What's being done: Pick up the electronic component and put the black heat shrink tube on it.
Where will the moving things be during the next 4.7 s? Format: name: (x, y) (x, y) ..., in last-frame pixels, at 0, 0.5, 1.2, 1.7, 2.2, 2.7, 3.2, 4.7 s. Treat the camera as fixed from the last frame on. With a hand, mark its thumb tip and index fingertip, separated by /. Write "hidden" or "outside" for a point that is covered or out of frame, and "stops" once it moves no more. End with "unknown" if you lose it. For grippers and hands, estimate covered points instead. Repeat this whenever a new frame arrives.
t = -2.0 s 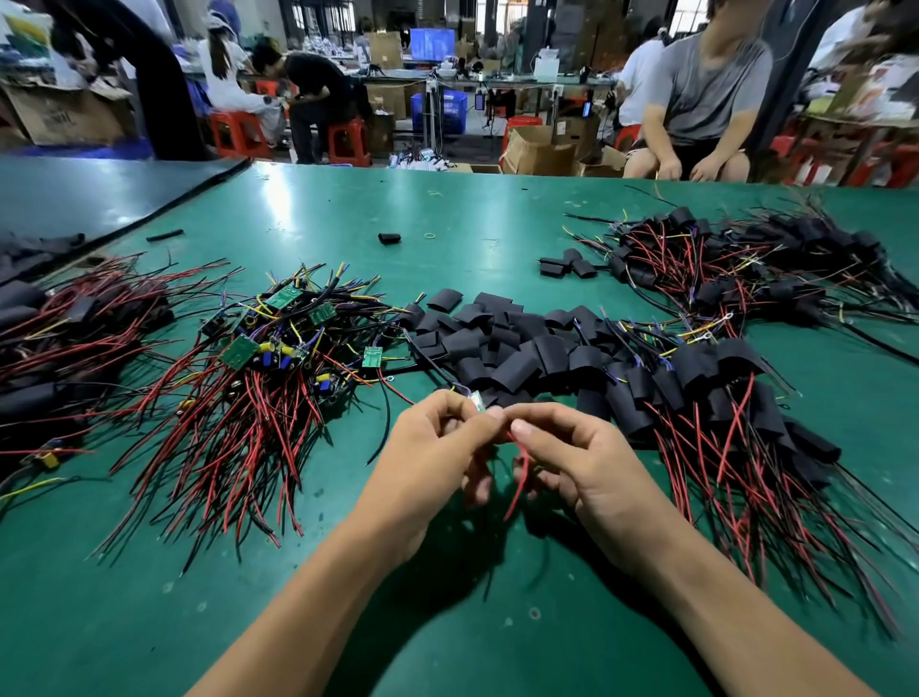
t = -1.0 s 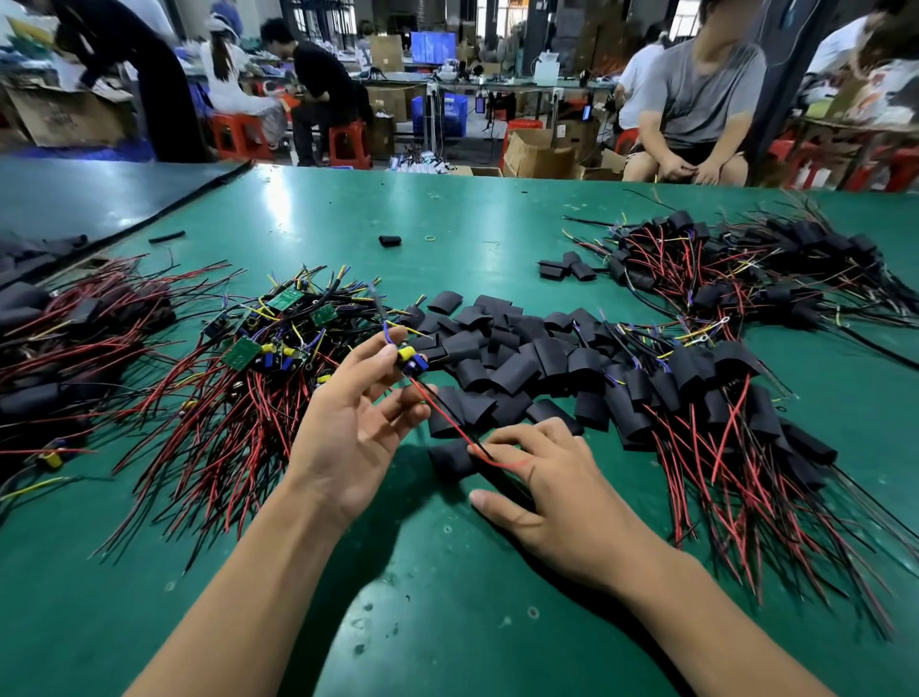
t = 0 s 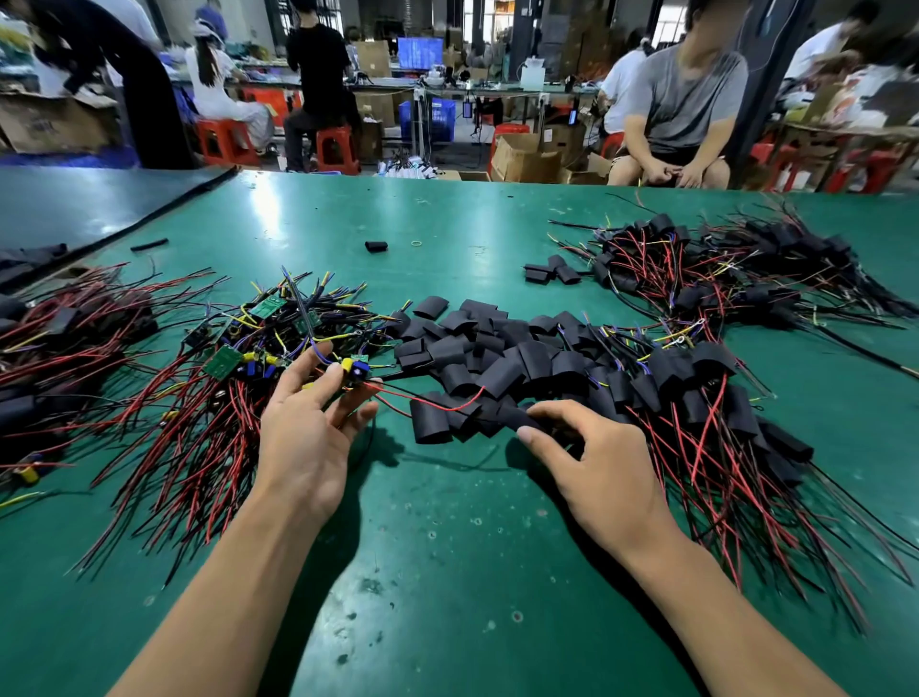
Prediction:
small circuit board with wires: (353, 369) (352, 368) (364, 372) (360, 374) (357, 372) (358, 374) (427, 375) (478, 391)
black heat shrink tube: (520, 420) (517, 414) (514, 404) (511, 416) (512, 411) (512, 412) (528, 391) (527, 401)
left hand: (338, 367)/(337, 343) (339, 367)/(337, 345) (349, 369)/(349, 346) (345, 368)/(347, 346) (346, 364)/(349, 345) (350, 365)/(350, 350) (421, 383)/(412, 369) (473, 406)/(468, 394)
right hand: (524, 431)/(527, 414) (522, 428)/(525, 412) (525, 419)/(525, 400) (520, 430)/(510, 414) (525, 425)/(520, 403) (520, 426)/(518, 399) (551, 396)/(558, 363) (522, 418)/(523, 386)

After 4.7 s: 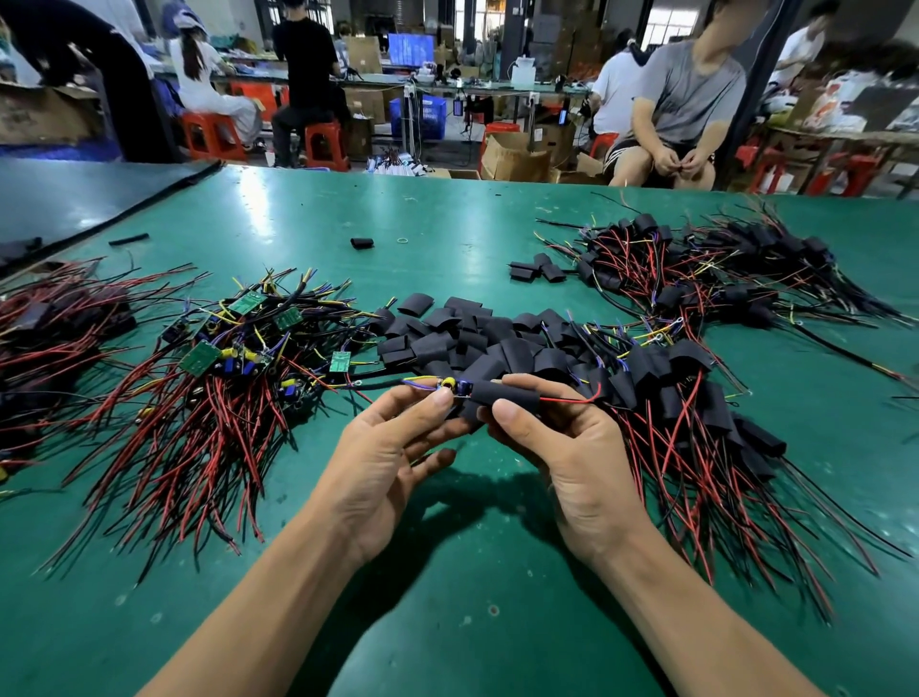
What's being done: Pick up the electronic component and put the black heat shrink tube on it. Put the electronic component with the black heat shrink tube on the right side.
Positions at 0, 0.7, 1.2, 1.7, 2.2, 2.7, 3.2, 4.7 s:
small circuit board with wires: (455, 387) (459, 393) (459, 396) (470, 400) (486, 403) (465, 426) (622, 344) hidden
black heat shrink tube: (504, 397) (501, 400) (499, 401) (502, 402) (498, 404) (475, 429) (622, 345) hidden
left hand: (449, 401)/(445, 390) (456, 410)/(451, 400) (461, 415)/(455, 399) (455, 412)/(468, 398) (462, 413)/(461, 398) (448, 440)/(457, 412) (435, 409)/(433, 415) (390, 407)/(381, 416)
right hand: (498, 413)/(501, 381) (499, 415)/(497, 387) (496, 415)/(494, 385) (498, 415)/(495, 381) (488, 421)/(488, 386) (455, 454)/(458, 409) (638, 341)/(600, 332) (496, 421)/(491, 426)

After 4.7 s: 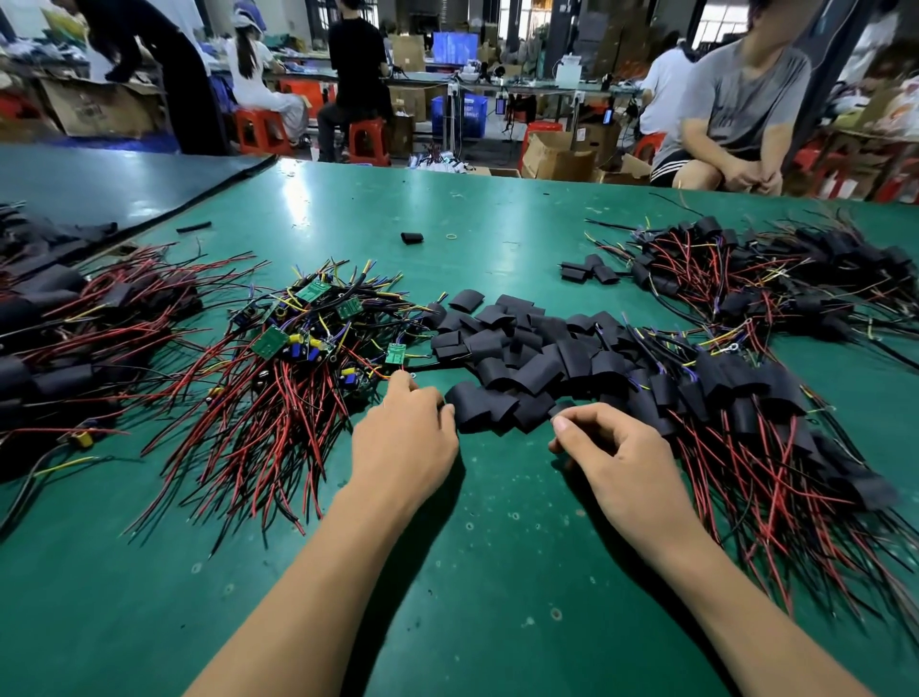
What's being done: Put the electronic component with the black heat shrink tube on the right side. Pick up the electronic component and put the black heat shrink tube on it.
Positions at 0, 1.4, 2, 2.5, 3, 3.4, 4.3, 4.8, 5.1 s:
small circuit board with wires: (396, 354) (396, 354) (469, 403) (470, 405) (466, 390) (486, 386) (474, 414) (480, 374) (439, 355)
black heat shrink tube: hidden hidden hidden hidden hidden hidden hidden (578, 401) (609, 382)
left hand: (447, 400)/(437, 408) (392, 420)/(381, 419) (501, 433)/(506, 451) (459, 386)/(445, 373) (465, 391)/(463, 376) (487, 396)/(499, 363) (472, 408)/(477, 387) (491, 385)/(484, 352) (442, 348)/(441, 344)
right hand: (558, 421)/(553, 426) (545, 429)/(543, 437) (539, 434)/(540, 440) (521, 449)/(518, 420) (496, 470)/(486, 453) (484, 501)/(459, 465) (485, 512)/(494, 482) (571, 422)/(570, 383) (601, 397)/(592, 373)

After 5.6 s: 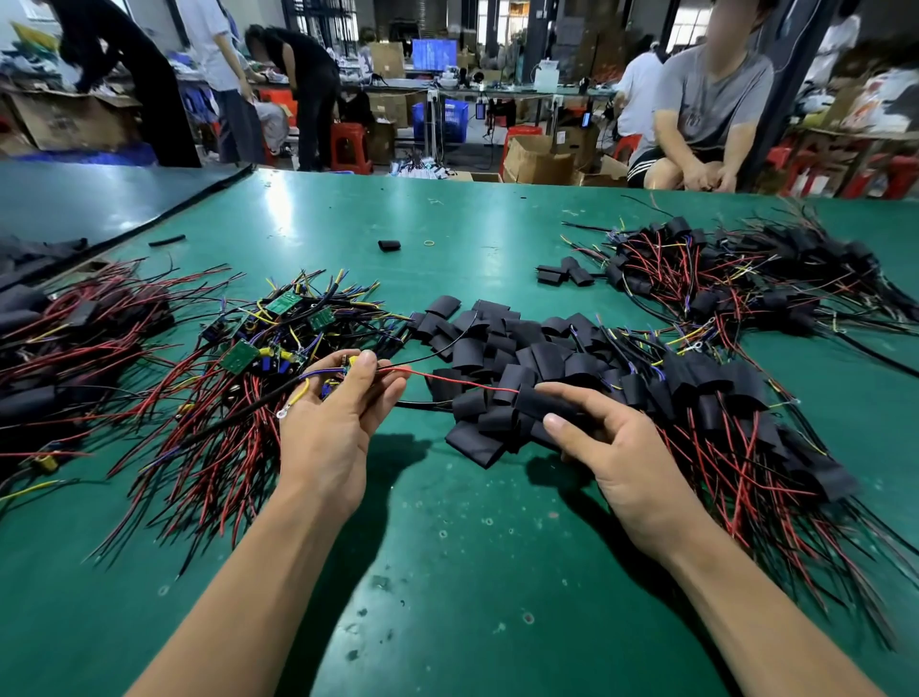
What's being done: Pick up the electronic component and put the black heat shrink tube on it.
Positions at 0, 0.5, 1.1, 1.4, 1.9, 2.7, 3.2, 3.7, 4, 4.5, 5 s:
small circuit board with wires: (362, 368) (400, 384) (392, 380) (430, 386) (461, 387) (470, 388) (502, 398) (491, 396) (491, 400) (499, 407) (504, 403)
black heat shrink tube: (550, 408) (577, 382) (553, 403) (552, 390) (572, 377) (522, 384) (554, 391) (539, 397) (538, 401) (533, 405) (533, 407)
left hand: (370, 356)/(363, 356) (403, 374)/(402, 371) (396, 370)/(399, 374) (435, 375)/(443, 383) (472, 397)/(470, 387) (491, 406)/(483, 384) (509, 420)/(509, 394) (484, 393)/(502, 398) (482, 398)/(502, 396) (492, 409)/(494, 402) (500, 411)/(506, 390)
right hand: (544, 422)/(534, 388) (573, 394)/(572, 365) (554, 412)/(536, 390) (574, 393)/(548, 379) (596, 373)/(564, 368) (524, 403)/(509, 385) (562, 389)/(530, 385) (535, 413)/(515, 381) (535, 414)/(511, 390) (532, 416)/(509, 401) (539, 414)/(500, 410)

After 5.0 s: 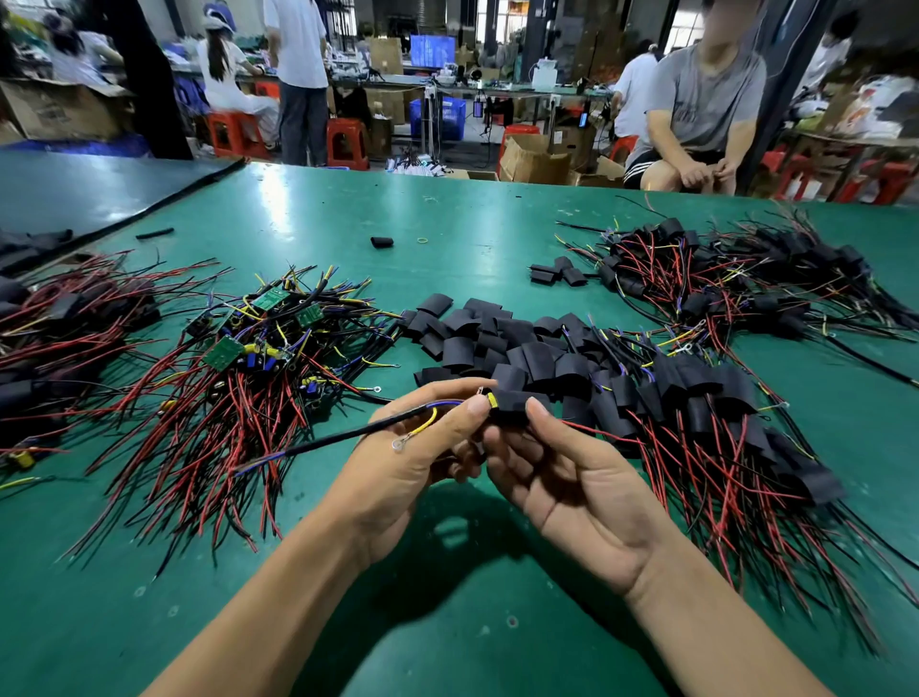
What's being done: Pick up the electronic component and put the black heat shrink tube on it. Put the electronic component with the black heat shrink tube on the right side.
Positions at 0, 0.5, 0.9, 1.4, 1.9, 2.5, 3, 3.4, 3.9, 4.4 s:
small circuit board with wires: (494, 402) (492, 398) (495, 399) (501, 408) (507, 426) (507, 416) (501, 405) (499, 417) (541, 381) hidden
black heat shrink tube: (523, 407) (521, 399) (522, 402) (519, 410) (521, 432) (516, 416) (506, 405) (503, 417) (545, 383) (701, 375)
left hand: (489, 410)/(497, 389) (473, 401)/(476, 395) (479, 403)/(478, 401) (490, 398)/(493, 399) (498, 407)/(509, 424) (486, 398)/(491, 420) (475, 403)/(484, 416) (484, 412)/(506, 405) (467, 390)/(475, 397) (386, 409)/(374, 395)
right hand: (529, 414)/(490, 409) (516, 418)/(493, 398) (514, 419)/(510, 396) (515, 405)/(480, 414) (518, 403)/(481, 429) (538, 389)/(499, 410) (523, 405)/(501, 390) (519, 399)/(491, 418) (560, 387)/(554, 359) (720, 357)/(680, 389)

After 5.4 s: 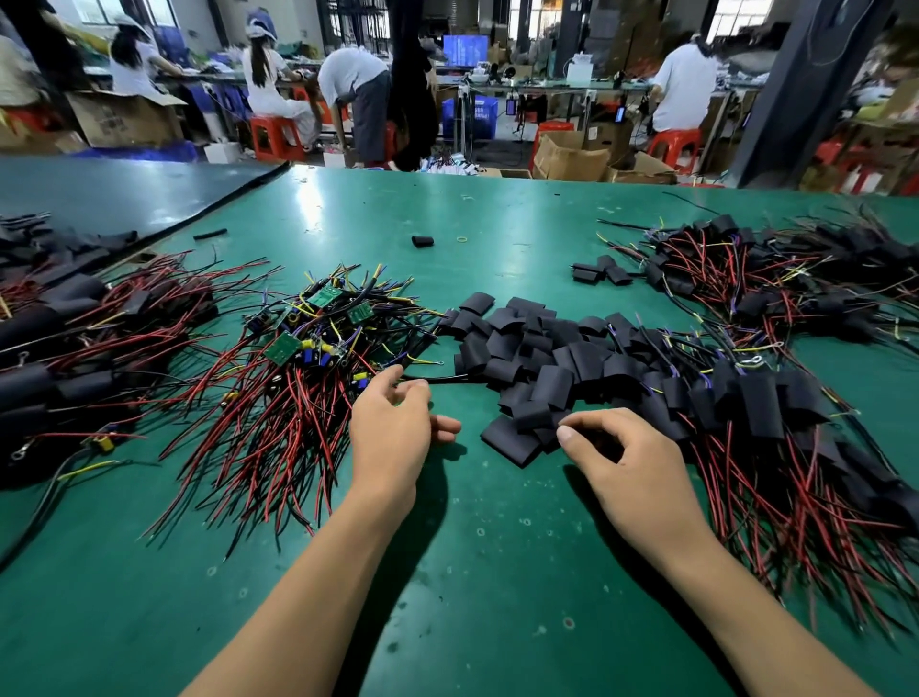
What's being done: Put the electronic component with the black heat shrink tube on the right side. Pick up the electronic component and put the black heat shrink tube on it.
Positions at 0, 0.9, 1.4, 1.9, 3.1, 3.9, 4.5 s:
small circuit board with wires: hidden hidden hidden (376, 349) (486, 390) (423, 363) (430, 369)
black heat shrink tube: (510, 441) (510, 441) hidden hidden (512, 460) (569, 401) (607, 385)
left hand: (420, 383)/(402, 361) (394, 364)/(372, 328) (342, 361)/(311, 301) (390, 371)/(370, 338) (492, 403)/(482, 388) (419, 378)/(414, 364) (425, 384)/(422, 371)
right hand: (565, 434)/(562, 430) (547, 445)/(548, 442) (426, 435)/(427, 418) (428, 411)/(424, 403) (522, 470)/(513, 439) (574, 421)/(597, 415) (600, 403)/(636, 395)

